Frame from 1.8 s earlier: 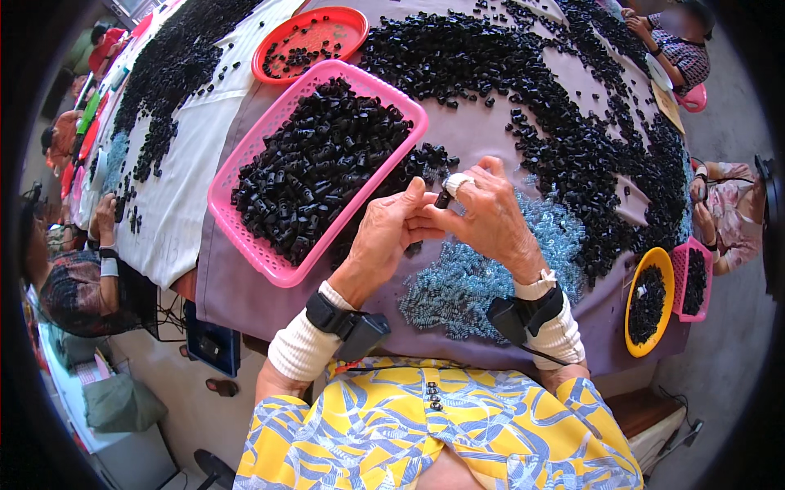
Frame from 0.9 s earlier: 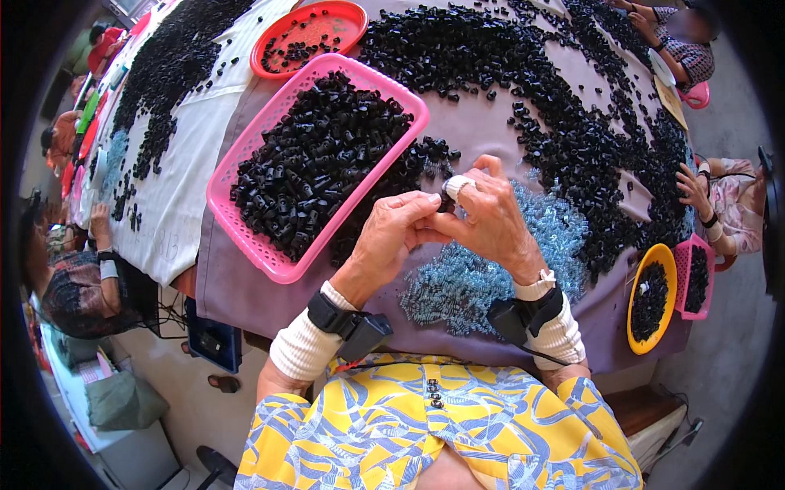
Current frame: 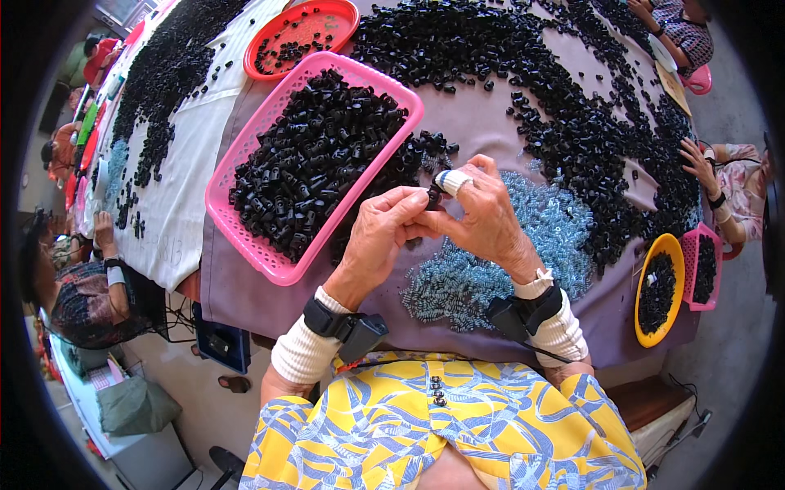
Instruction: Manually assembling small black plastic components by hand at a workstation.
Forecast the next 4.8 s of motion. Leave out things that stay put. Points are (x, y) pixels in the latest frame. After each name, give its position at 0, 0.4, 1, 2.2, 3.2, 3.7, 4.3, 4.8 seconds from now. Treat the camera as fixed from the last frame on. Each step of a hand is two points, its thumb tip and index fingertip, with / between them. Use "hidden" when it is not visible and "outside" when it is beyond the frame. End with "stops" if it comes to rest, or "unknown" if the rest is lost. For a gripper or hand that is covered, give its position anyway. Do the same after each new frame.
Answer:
small black plastic housing: (433, 198) (433, 203) (429, 201) hidden (416, 198) (413, 198) (415, 199) hidden
left hand: (417, 194)/(432, 198) (426, 202)/(434, 200) (417, 196)/(430, 194) (388, 169)/(397, 164) (409, 201)/(412, 188) (408, 203)/(413, 193) (412, 203)/(417, 194) (417, 195)/(420, 186)
right hand: (425, 217)/(444, 197) (440, 199)/(443, 194) (439, 189)/(449, 190) (461, 158)/(468, 150) (465, 181)/(463, 164) (458, 172)/(463, 162) (453, 170)/(461, 162) (453, 182)/(458, 172)

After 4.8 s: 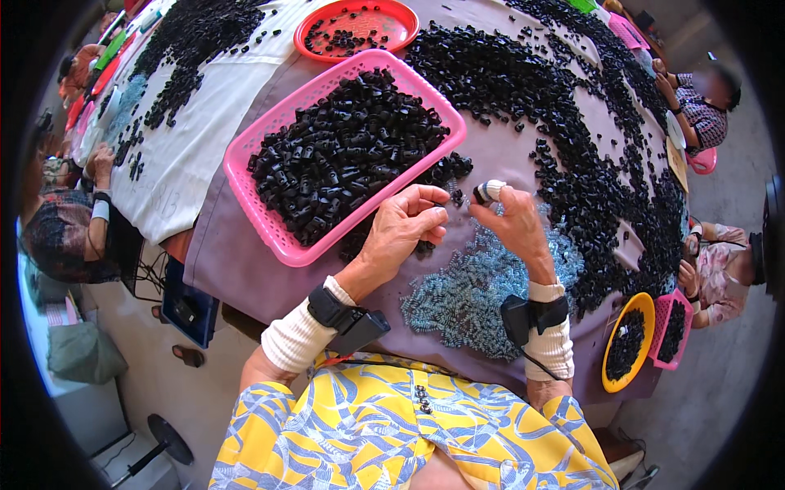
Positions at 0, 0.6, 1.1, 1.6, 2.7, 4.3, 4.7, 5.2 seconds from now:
small black plastic housing: hidden hidden hidden hidden (450, 212) (469, 148) (444, 150) (434, 169)
left hand: (443, 210)/(445, 203) (460, 230)/(459, 227) (465, 221)/(462, 217) (463, 222)/(458, 220) (451, 221)/(459, 197) (467, 158)/(470, 144) (439, 155)/(448, 149) (428, 175)/(434, 167)
right hand: (473, 206)/(479, 199) (469, 222)/(470, 213) (472, 208)/(472, 197) (483, 195)/(485, 187) (466, 208)/(469, 207) (476, 167)/(480, 146) (475, 185)/(481, 173) (461, 206)/(465, 195)

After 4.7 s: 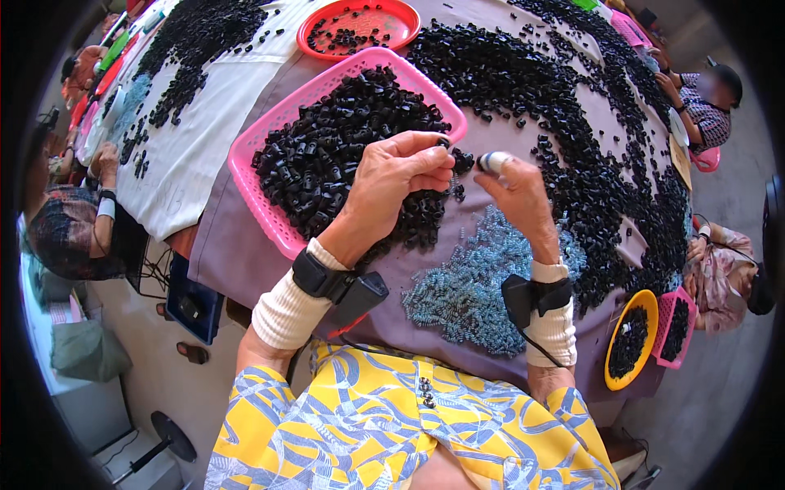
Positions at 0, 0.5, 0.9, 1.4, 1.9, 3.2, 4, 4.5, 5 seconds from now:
small black plastic housing: (444, 145) (434, 164) (444, 176) (451, 179) (450, 176) (456, 187) (459, 189) stops
left hand: (439, 150)/(448, 144) (428, 169)/(434, 162) (443, 182)/(446, 174) (451, 187)/(453, 175) (453, 183)/(455, 174) (457, 200)/(457, 183) stops
right hand: (475, 180)/(481, 168) (463, 202)/(467, 191) (462, 200)/(472, 192) (465, 196)/(472, 185) (466, 193)/(470, 190) (469, 194)/(479, 187) (472, 195)/(480, 188) stops

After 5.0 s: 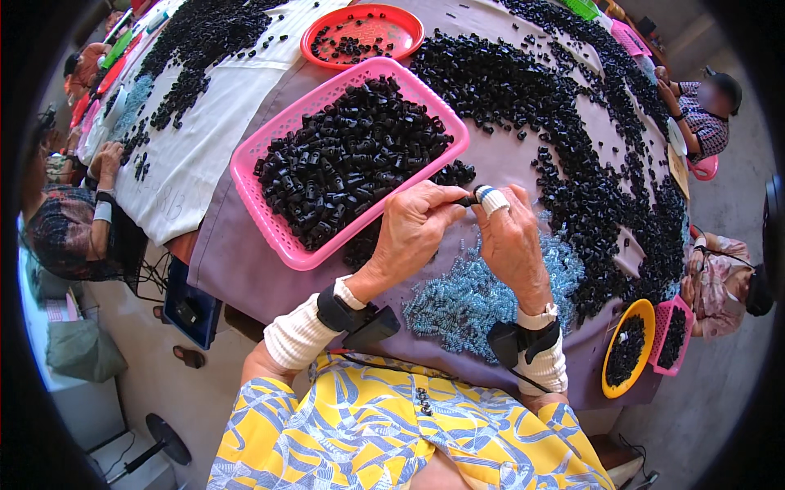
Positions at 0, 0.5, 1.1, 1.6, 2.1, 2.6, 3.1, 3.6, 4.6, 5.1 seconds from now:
small black plastic housing: (466, 201) (465, 205) (462, 203) (465, 205) (464, 210) (465, 215) (469, 215) (468, 220) (468, 209) (467, 210)
small black plastic insert: (472, 200) (470, 202) (465, 202) (467, 203) (467, 209) (467, 213) (471, 214) (470, 220) (474, 208) (473, 209)
left hand: (454, 211)/(462, 195) (452, 212)/(461, 195) (454, 207)/(460, 201) (452, 202)/(465, 212) (449, 206)/(461, 213) (451, 209)/(461, 215) (461, 220)/(469, 220) (460, 226)/(466, 224) (464, 220)/(470, 209) (460, 218)/(465, 204)
right hand: (476, 211)/(479, 203) (475, 217)/(477, 206) (462, 217)/(474, 210) (461, 216)/(477, 213) (455, 221)/(473, 216) (452, 224)/(472, 216) (453, 225)/(476, 215) (445, 233)/(476, 222) (481, 214)/(485, 211) (477, 216)/(485, 214)

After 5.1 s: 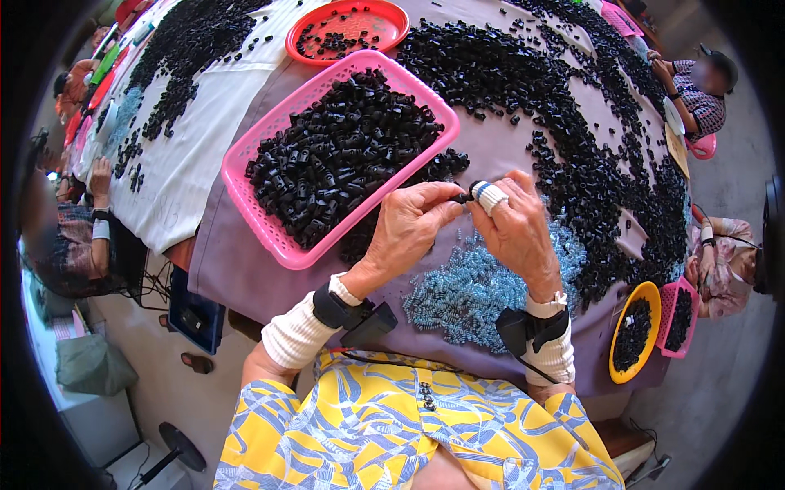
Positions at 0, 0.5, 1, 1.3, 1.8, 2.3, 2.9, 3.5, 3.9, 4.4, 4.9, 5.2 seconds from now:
left hand: (455, 207)/(459, 192) (453, 210)/(458, 196) (448, 210)/(458, 195) (454, 213)/(463, 203) (449, 215)/(460, 204) (450, 204)/(456, 194) (449, 191)/(460, 190) (453, 199)/(465, 204) (443, 186)/(457, 204) (458, 207)/(463, 211) (356, 141)/(379, 153) (397, 170)/(410, 177)
right hand: (472, 205)/(480, 202) (472, 207)/(479, 205) (472, 210)/(477, 205) (474, 213)/(478, 205) (470, 216)/(474, 214) (464, 211)/(474, 199) (453, 204)/(472, 193) (455, 210)/(472, 202) (455, 212)/(472, 207) (453, 215)/(471, 201) (481, 199)/(487, 192) (471, 188)/(474, 185)

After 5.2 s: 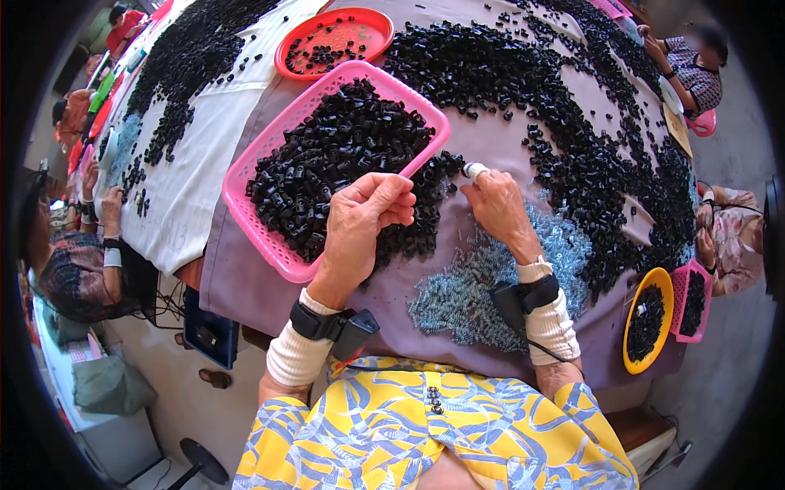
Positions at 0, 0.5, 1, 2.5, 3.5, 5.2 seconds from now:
small black plastic cap: hidden hidden (462, 183) (449, 200) (446, 201) (407, 171)
left hand: (389, 178)/(404, 184) (389, 178)/(403, 182) (422, 192)/(427, 194) (434, 194)/(445, 191) (446, 206)/(449, 192) (404, 177)/(405, 165)
right hand: (468, 188)/(472, 185) (454, 181)/(457, 177) (462, 191)/(466, 178) (460, 206)/(466, 193) (453, 197)/(448, 185) (462, 202)/(466, 192)

